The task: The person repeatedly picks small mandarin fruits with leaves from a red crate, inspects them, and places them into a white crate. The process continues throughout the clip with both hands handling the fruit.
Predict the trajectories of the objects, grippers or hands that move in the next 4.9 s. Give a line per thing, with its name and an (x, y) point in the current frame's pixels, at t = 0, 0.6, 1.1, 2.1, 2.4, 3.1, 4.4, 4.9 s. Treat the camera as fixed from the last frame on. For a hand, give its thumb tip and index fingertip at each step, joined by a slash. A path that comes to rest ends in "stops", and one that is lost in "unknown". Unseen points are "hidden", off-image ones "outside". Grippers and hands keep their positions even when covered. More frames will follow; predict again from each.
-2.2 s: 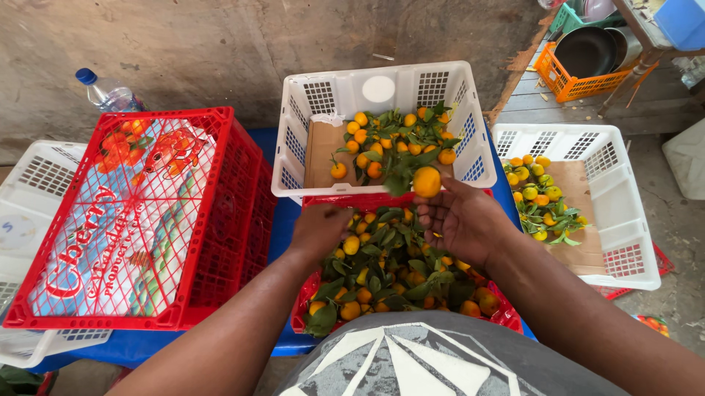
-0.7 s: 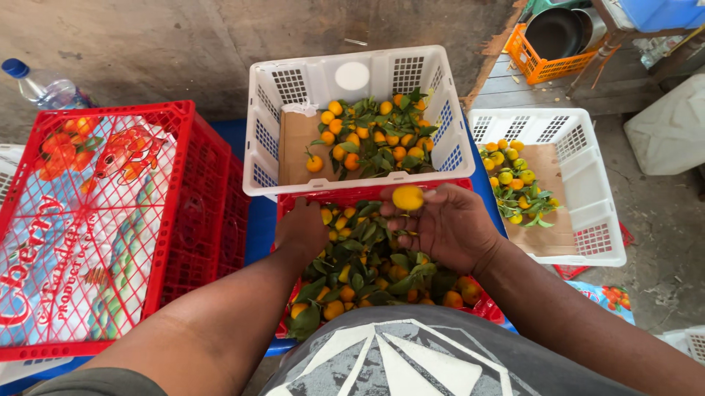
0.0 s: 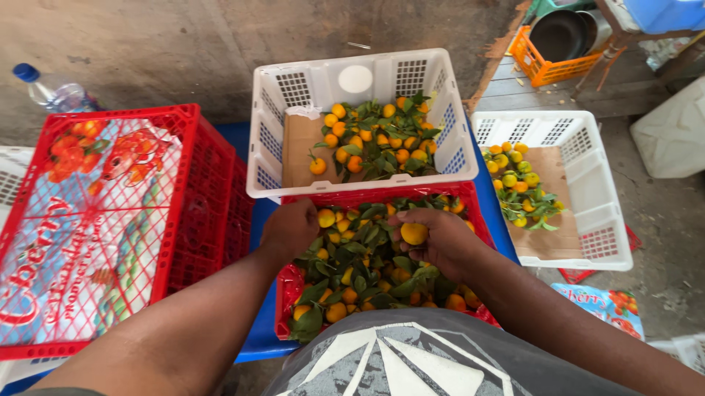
yellow mandarin: (414, 232) (423, 249) (363, 243) (435, 205) (437, 193) (438, 167) hidden hidden
leafy mandarin sprig: hidden hidden (335, 233) (396, 175) (385, 174) (411, 142) hidden hidden
orange mandarin with leaves: hidden hidden hidden hidden hidden hidden (358, 180) (387, 172)
left hand: (322, 214)/(317, 205) (342, 217)/(315, 206) (343, 242)/(325, 222) (354, 183)/(371, 151) (346, 181)/(364, 136) (308, 243)/(280, 204) (354, 195)/(355, 174) (365, 189)/(358, 152)
right hand: (404, 214)/(392, 223) (410, 233)/(402, 240) (352, 218)/(341, 234) (424, 183)/(405, 167) (429, 193)/(406, 153) (436, 130)/(420, 141) (421, 200)/(410, 184) (399, 185)/(389, 163)

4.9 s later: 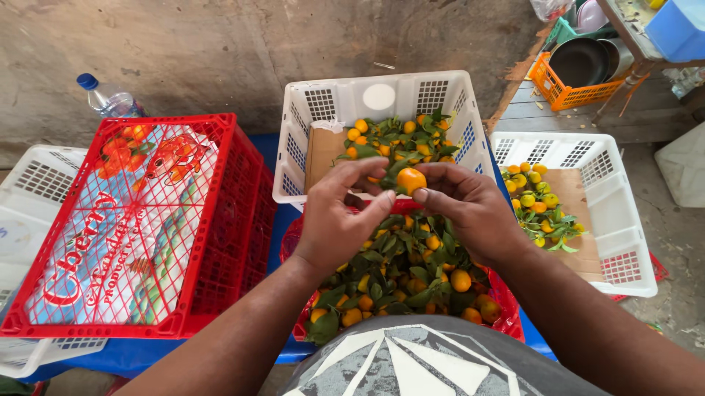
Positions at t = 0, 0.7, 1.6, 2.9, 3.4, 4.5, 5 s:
orange mandarin with leaves: (411, 180) (435, 154) hidden hidden hidden hidden hidden
yellow mandarin with leaves: hidden hidden (379, 205) (428, 190) (419, 187) (567, 233) hidden
yellow-orange mandarin: hidden hidden (357, 196) (408, 215) (394, 213) (382, 205) (423, 118)
left hand: (390, 194)/(385, 160) (354, 243)/(346, 226) (359, 190)/(352, 192) (400, 196)/(407, 170) (402, 188)/(399, 190) (372, 175)/(384, 178) (384, 173)/(387, 187)
right hand: (421, 193)/(412, 173) (445, 137)/(425, 156) (380, 218)/(378, 195) (438, 163)/(421, 187) (429, 191)/(425, 186) (487, 185)/(473, 199) (461, 278)/(462, 272)

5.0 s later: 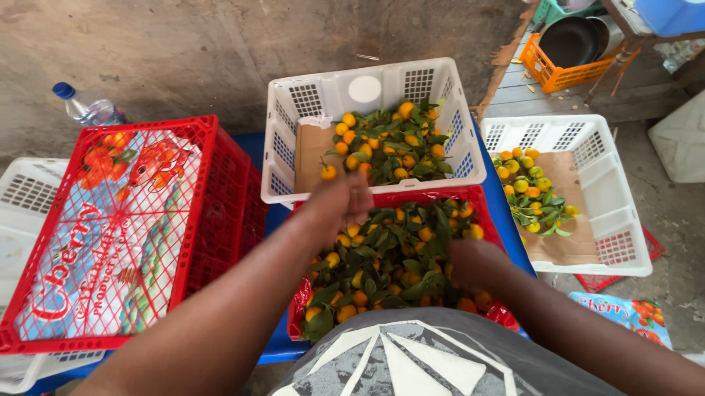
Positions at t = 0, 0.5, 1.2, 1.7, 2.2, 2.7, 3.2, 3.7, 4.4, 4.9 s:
yellow-orange mandarin with leaf: hidden (426, 217) (409, 201) (421, 149) hidden hidden hidden hidden hidden hidden
small orange mandarin with leaves: hidden hidden hidden hidden hidden hidden (352, 235) (338, 192) (332, 201) (344, 206)
yellow-green mandarin with leaves: hidden hidden hidden hidden hidden hidden (394, 221) (376, 194) (387, 187) (409, 203)
left hand: (369, 167)/(373, 181) (408, 227)/(406, 193) (390, 192)/(410, 199) (345, 229)/(354, 246) (351, 247)/(354, 248) (344, 319)/(340, 306) (344, 222)/(367, 229) (372, 203)/(368, 184) (321, 181)/(351, 177) (334, 179)/(364, 204)
right hand: (453, 268)/(455, 262) (447, 218)/(428, 201) (417, 213)/(406, 188) (429, 141)/(422, 150) (387, 282)/(386, 277) (428, 293)/(424, 284) (415, 231)/(394, 209) (384, 215)/(382, 184) (394, 202)/(395, 175) (376, 216)/(378, 198)

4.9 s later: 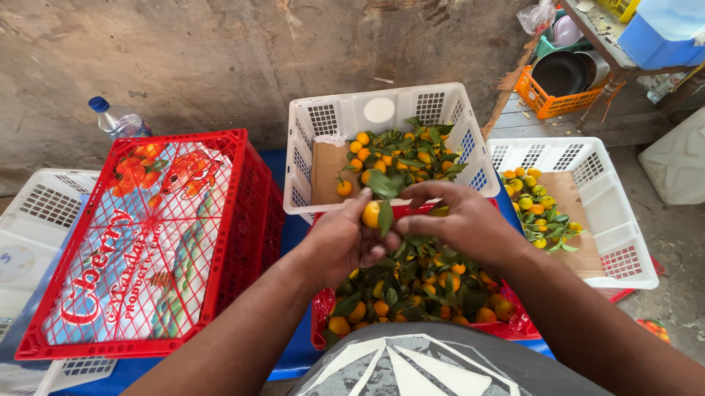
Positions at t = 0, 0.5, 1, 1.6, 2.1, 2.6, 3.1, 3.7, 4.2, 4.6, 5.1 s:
small orange mandarin with leaves: (373, 215) (409, 212) (399, 210) hidden hidden hidden hidden hidden hidden hidden hidden
yellow-green mandarin with leaves: (438, 211) (442, 216) (435, 220) hidden hidden hidden (470, 210) (473, 204) (470, 206) hidden hidden
yellow-orange mandarin: hidden hidden hidden hidden hidden (441, 208) (428, 192) (429, 187) (426, 185) (436, 171) (433, 165)
left hand: (365, 189)/(393, 213) (398, 206)/(403, 214) (384, 195)/(403, 218) (365, 249)/(369, 264) (383, 249)/(384, 264) (429, 217)/(428, 197) (410, 176)/(420, 200) (416, 188)/(426, 177) (412, 191)/(429, 172) (397, 220)/(395, 228) (400, 240)/(400, 246)
right hand: (408, 223)/(407, 208) (405, 226)/(418, 217) (403, 228)/(410, 197) (464, 186)/(465, 190) (491, 247)/(485, 228) (460, 215)/(452, 200) (434, 211)/(428, 179) (436, 208)/(432, 173) (427, 208)/(433, 170) (453, 183)/(447, 195) (447, 266)/(461, 260)

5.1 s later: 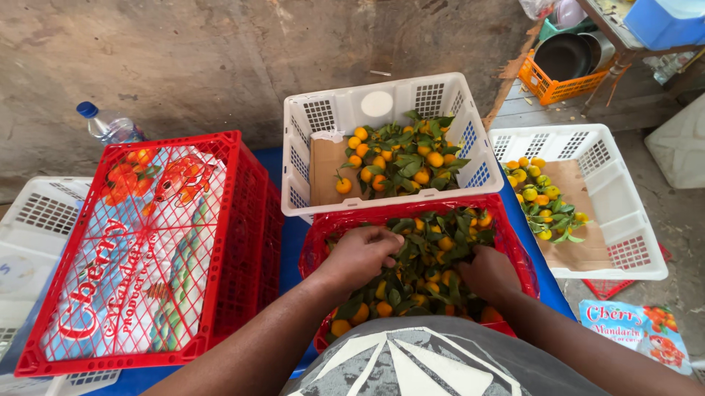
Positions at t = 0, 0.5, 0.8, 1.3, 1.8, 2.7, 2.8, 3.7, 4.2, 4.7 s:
orange mandarin with leaves: hidden hidden hidden hidden (449, 231) (434, 188) (429, 190) (441, 182) (389, 145) hidden
left hand: (401, 240)/(401, 246) (409, 247)/(406, 257) (408, 250)/(405, 258) (409, 252)/(406, 260) (415, 243)/(409, 235) (424, 195)/(424, 176) (432, 205)/(425, 177) (386, 200)/(383, 181) (389, 224)/(388, 219) (429, 231)/(429, 247)
right hand: (450, 263)/(464, 257) (449, 262)/(467, 255) (448, 263)/(468, 257) (446, 258)/(461, 254) (445, 245)/(462, 223) (453, 192)/(431, 184) (448, 192)/(424, 187) (452, 174)/(438, 181) (446, 280)/(448, 268) (454, 237)/(453, 215)

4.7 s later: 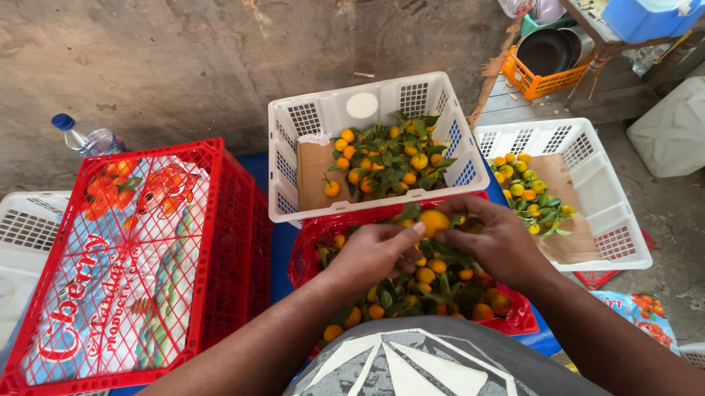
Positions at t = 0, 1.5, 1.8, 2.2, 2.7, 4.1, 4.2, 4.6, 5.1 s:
yellow-green mandarin with leaves: hidden hidden hidden hidden (431, 215) hidden hidden (433, 181) (411, 171)
yellow-orange mandarin with leaves: (434, 223) (393, 146) stops
leafy yellow-orange mandarin: hidden hidden hidden (369, 240) (387, 204) (401, 205) (410, 207) (404, 167) hidden
left hand: (416, 232)/(417, 247) (364, 255)/(358, 248) (357, 252)/(343, 239) (382, 237)/(379, 242) (369, 204)/(387, 213) (374, 185)/(388, 209) (363, 190)/(372, 212) (367, 200)/(371, 214) (411, 178)/(416, 159)
right hand: (441, 237)/(439, 214) (425, 199)/(417, 202) (400, 252)/(401, 254) (420, 257)/(426, 250) (393, 223)/(390, 192) (408, 211)/(410, 210) (417, 206)/(413, 207) (448, 175)/(426, 168) (445, 168)/(424, 166)

